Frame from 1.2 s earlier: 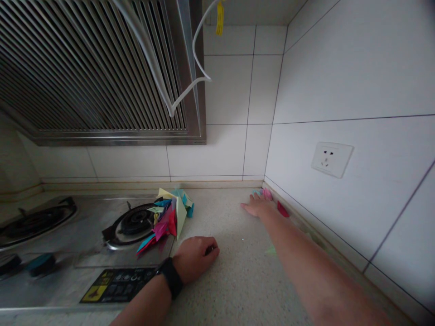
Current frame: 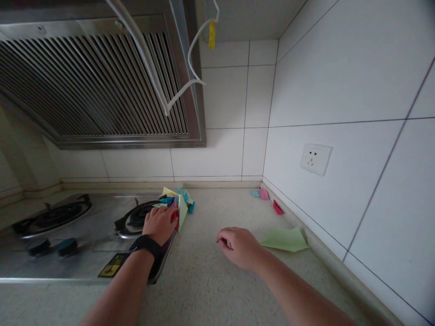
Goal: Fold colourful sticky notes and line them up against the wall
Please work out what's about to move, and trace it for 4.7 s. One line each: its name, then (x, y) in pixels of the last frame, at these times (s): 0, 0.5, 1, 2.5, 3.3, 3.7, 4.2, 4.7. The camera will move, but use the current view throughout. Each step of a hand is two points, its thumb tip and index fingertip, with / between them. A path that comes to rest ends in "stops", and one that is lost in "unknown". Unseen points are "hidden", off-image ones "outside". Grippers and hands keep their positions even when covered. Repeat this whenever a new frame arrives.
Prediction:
red folded paper boat: (175, 215) (176, 218) (178, 205) (218, 233) (218, 239) (218, 242) stops
left hand: (176, 216)/(177, 209) (179, 222)/(178, 215) (180, 210)/(180, 208) (218, 233)/(217, 236) (218, 241)/(217, 242) (218, 243)/(218, 244) stops

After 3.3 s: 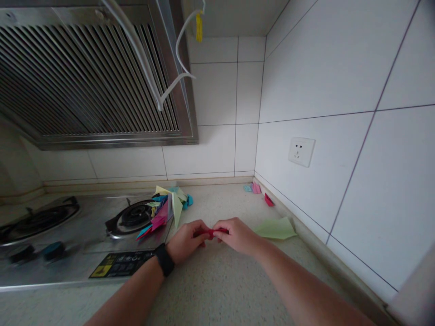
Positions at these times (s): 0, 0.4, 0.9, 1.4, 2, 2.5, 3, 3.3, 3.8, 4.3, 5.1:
red folded paper boat: (211, 233) (212, 236) (212, 237) (211, 239) (213, 238) (212, 239) (213, 241) (213, 238) (211, 237) (212, 232) (219, 212)
left hand: (211, 234)/(211, 236) (211, 237)/(212, 238) (209, 238)/(210, 239) (210, 240)/(209, 240) (209, 239)/(210, 241) (209, 240)/(209, 241) (212, 240)/(210, 242) (211, 239)/(211, 242) (209, 237)/(209, 241) (205, 230)/(209, 232) (200, 225)/(203, 218)
right hand: (215, 234)/(213, 237) (217, 237)/(214, 237) (218, 236)/(216, 237) (215, 240)/(214, 239) (217, 239)/(215, 239) (218, 239)/(215, 239) (217, 240)/(214, 240) (216, 239)/(214, 239) (214, 236)/(213, 238) (219, 229)/(216, 230) (230, 224)/(223, 218)

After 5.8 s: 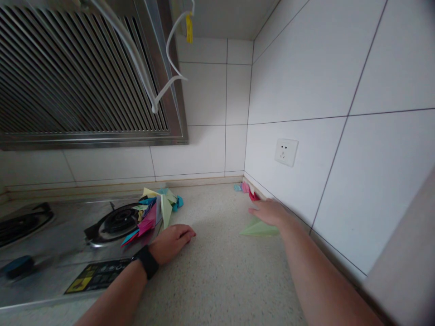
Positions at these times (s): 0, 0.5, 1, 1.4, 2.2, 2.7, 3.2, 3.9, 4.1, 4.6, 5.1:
left hand: (194, 233)/(195, 239) (195, 234)/(196, 240) (196, 234)/(196, 241) (196, 234)/(196, 242) (196, 235)/(196, 242) (196, 237)/(197, 241) (195, 241)/(196, 241) stops
right hand: (250, 211)/(254, 205) (247, 206)/(256, 208) (246, 207)/(254, 206) (246, 205)/(254, 208) (247, 203)/(253, 201) (247, 208)/(255, 208) (247, 209)/(254, 203) (246, 206)/(256, 209) (246, 206)/(255, 208) (252, 195)/(256, 200) (253, 194)/(258, 202)

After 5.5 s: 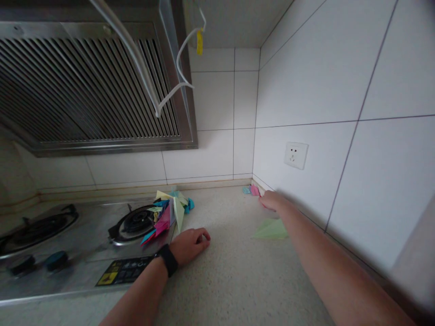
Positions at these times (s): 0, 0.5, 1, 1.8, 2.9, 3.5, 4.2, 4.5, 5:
right hand: (260, 200)/(264, 201) (255, 202)/(259, 201) (259, 199)/(261, 198) (264, 198)/(264, 198) (271, 207)/(266, 201) (267, 200)/(268, 200) (267, 203)/(268, 202) (267, 206)/(269, 203) (262, 210)/(265, 204)

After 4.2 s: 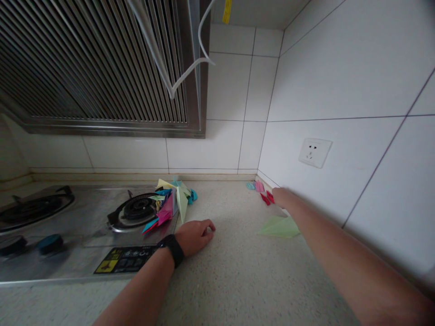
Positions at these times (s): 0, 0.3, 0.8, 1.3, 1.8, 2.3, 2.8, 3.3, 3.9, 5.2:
left hand: (211, 234)/(215, 231) (210, 234)/(215, 231) (212, 234)/(215, 231) (212, 234)/(215, 231) (211, 233)/(215, 231) (209, 234)/(214, 231) (211, 234)/(215, 232) (213, 235)/(215, 232) (213, 236)/(215, 233) (168, 218)/(164, 213)

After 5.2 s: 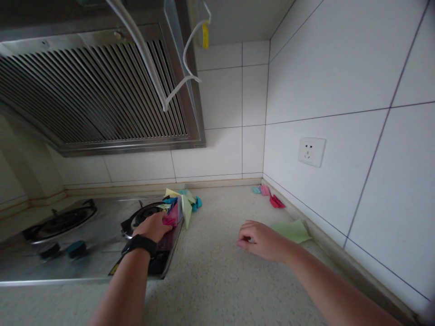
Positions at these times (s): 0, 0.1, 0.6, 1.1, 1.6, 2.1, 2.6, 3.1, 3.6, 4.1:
magenta folded note: (170, 219) (170, 219) (215, 232) (223, 229) (226, 230) (224, 230) (235, 220) (224, 231) (225, 239) (227, 245)
left hand: (172, 225)/(169, 221) (172, 224)/(169, 221) (214, 226)/(214, 231) (227, 232)/(227, 234) (229, 235)/(231, 236) (231, 239)/(231, 239) (226, 230)/(230, 241) (227, 233)/(228, 247) (227, 234)/(227, 244) (225, 232)/(223, 246)
right hand: (239, 244)/(243, 247) (239, 243)/(243, 247) (233, 242)/(228, 226) (231, 231)/(235, 237) (231, 231)/(237, 237) (229, 230)/(233, 238) (238, 224)/(240, 227) (230, 236)/(232, 234) (230, 245)/(232, 248) (229, 247)/(229, 258)

